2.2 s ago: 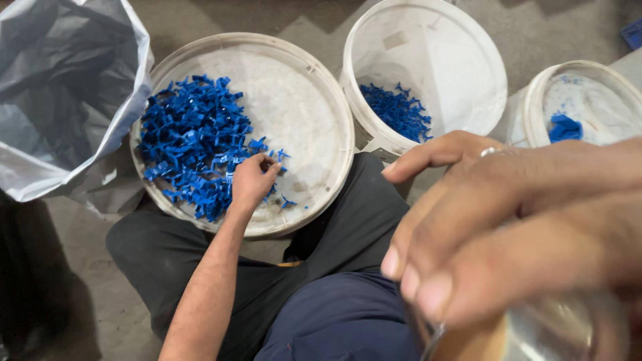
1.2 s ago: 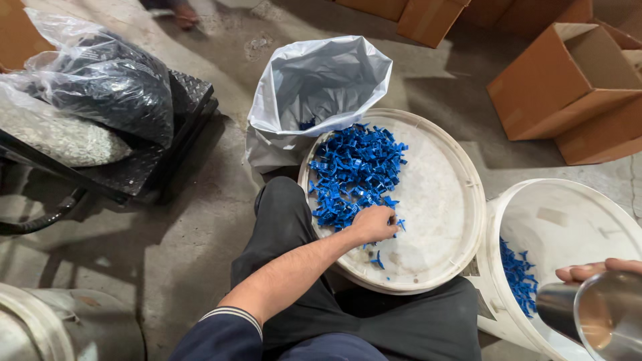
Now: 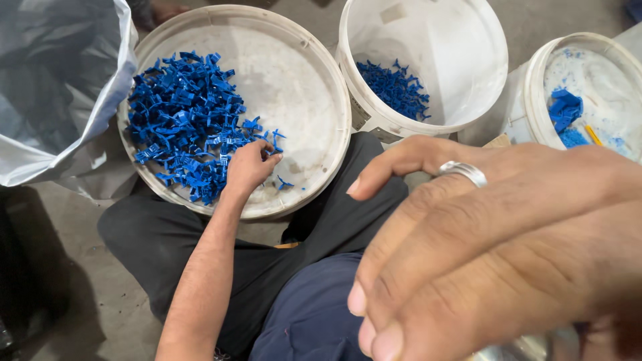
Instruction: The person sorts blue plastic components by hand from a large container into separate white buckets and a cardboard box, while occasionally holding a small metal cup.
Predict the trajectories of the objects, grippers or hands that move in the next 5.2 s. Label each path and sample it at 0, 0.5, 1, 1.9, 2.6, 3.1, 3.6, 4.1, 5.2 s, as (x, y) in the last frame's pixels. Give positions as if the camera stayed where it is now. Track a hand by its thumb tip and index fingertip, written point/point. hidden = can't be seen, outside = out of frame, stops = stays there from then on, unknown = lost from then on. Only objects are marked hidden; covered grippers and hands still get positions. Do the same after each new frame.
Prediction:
small steel cup of tea: (524, 348) hidden hidden (539, 325) (421, 184) (439, 217) (504, 327) hidden (433, 273)

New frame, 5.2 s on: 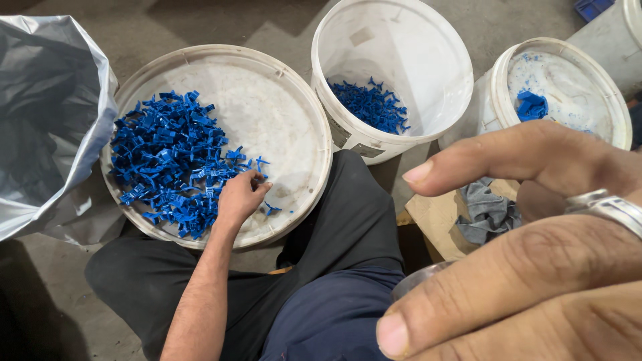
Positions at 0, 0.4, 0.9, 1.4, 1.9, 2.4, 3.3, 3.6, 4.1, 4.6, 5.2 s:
small steel cup of tea: (421, 279) (516, 345) (317, 154) (302, 142) (309, 145) (300, 148) stops
blue plastic clip piece: (271, 209) (271, 209) (271, 209) (271, 209) (280, 194) (281, 185) (294, 184) (281, 193) (281, 190) (309, 202) hidden
blue plastic clip piece: (260, 162) (260, 162) (260, 162) (260, 162) (260, 162) (260, 162) (260, 162) (260, 162) (260, 162) (266, 175) (284, 188)
left hand: (270, 185)/(261, 180) (271, 187)/(262, 180) (277, 199)/(270, 185) (273, 211)/(277, 194) (280, 199)/(278, 191) (284, 190)/(282, 188) (292, 186)/(293, 189) (261, 194)/(263, 199) (237, 189)/(234, 189) (263, 183)/(261, 180) (282, 194)/(278, 187)
right hand: (473, 342)/(445, 336) (493, 343)/(401, 311) (321, 189)/(313, 118) (299, 159)/(312, 126) (300, 158)/(319, 131) (297, 191)/(299, 173) (309, 178)/(303, 177) (293, 188)/(289, 189) (294, 184)/(286, 187) (304, 184)/(303, 190) (296, 180)/(294, 184)

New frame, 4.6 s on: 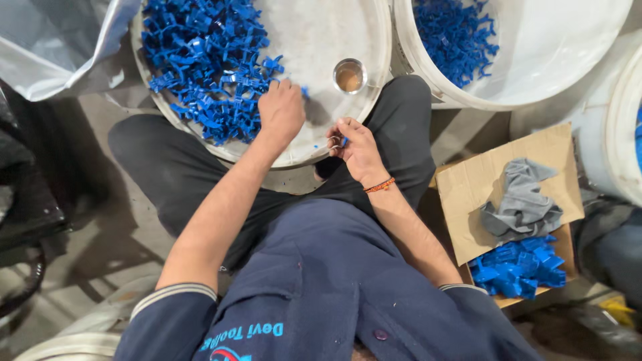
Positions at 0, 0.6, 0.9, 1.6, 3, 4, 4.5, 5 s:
blue plastic clip piece: (303, 92) (317, 120) (316, 138) hidden hidden hidden hidden hidden
handful of blue plastic clips: hidden hidden hidden (309, 127) (312, 132) (322, 139) (316, 144) (315, 154)
bunch of blue plastic offcuts: hidden hidden (301, 151) (232, 140) (276, 139) hidden hidden hidden
left hand: (297, 102)/(295, 98) (312, 127)/(310, 116) (302, 136)/(305, 137) (223, 127)/(231, 131) (279, 125)/(280, 132) (269, 102)/(260, 108) (288, 125)/(294, 129) (284, 139)/(292, 149)
right hand: (343, 122)/(339, 129) (334, 116)/(330, 120) (321, 132)/(321, 135) (289, 126)/(290, 124) (307, 100)/(294, 116) (314, 122)/(310, 118) (311, 120)/(297, 120) (310, 130)/(298, 137)

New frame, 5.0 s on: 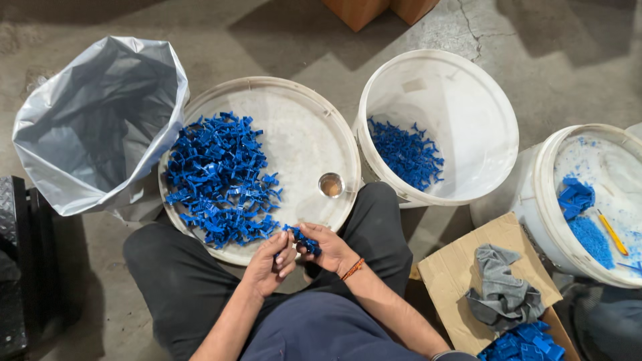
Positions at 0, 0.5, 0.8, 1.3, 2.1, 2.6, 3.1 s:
left hand: (283, 232)/(290, 240) (280, 232)/(283, 239) (285, 237)/(286, 242) (283, 239)/(284, 243) (250, 219)/(251, 238) (265, 251)/(252, 240) (266, 245)/(267, 245)
right hand: (303, 225)/(293, 231) (300, 229)/(295, 236) (303, 228)/(298, 234) (313, 219)/(309, 225) (318, 217)/(317, 224) (309, 223)/(310, 225) (307, 222)/(308, 225)

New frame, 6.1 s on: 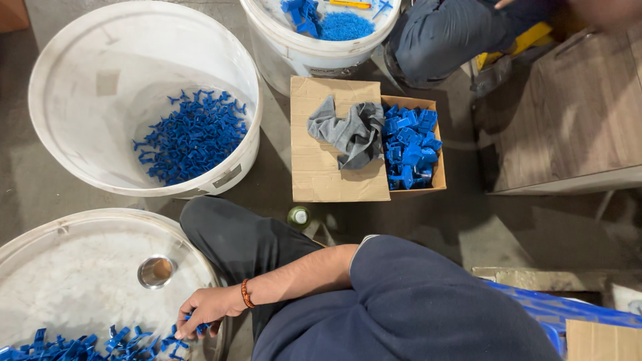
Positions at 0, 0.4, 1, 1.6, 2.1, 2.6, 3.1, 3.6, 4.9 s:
handful of blue plastic clips: (199, 324) (200, 324) (174, 321) (169, 340) (165, 345) (166, 349) (160, 356) (160, 359) (150, 358)
right hand: (179, 337)/(185, 335) (180, 335)/(184, 335) (168, 337)/(172, 334) (139, 333)/(142, 339) (137, 343)/(142, 346) (136, 355)/(138, 357) outside outside outside

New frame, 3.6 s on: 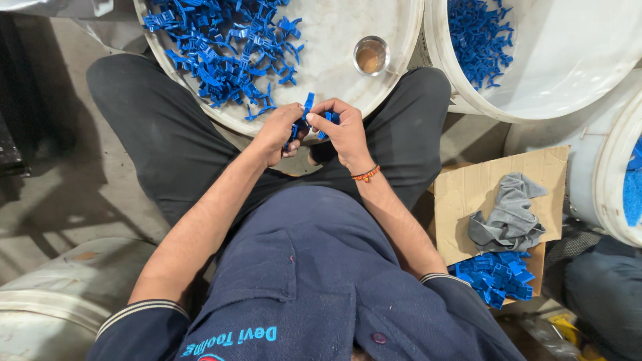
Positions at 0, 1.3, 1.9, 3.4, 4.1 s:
handful of blue plastic clips: (328, 122) (330, 113) (343, 113) (347, 121) (344, 116)
bunch of blue plastic offcuts: (292, 135) (301, 134) (290, 127) hidden (292, 111)
left hand: (301, 109)/(306, 120) (305, 104)/(308, 129) (300, 103)/(301, 114) (291, 75)/(287, 73) (313, 105)/(314, 101)
right hand: (310, 117)/(313, 113) (317, 107)/(321, 100) (351, 89)/(339, 97) (349, 96)/(347, 104) (349, 93)/(340, 98)

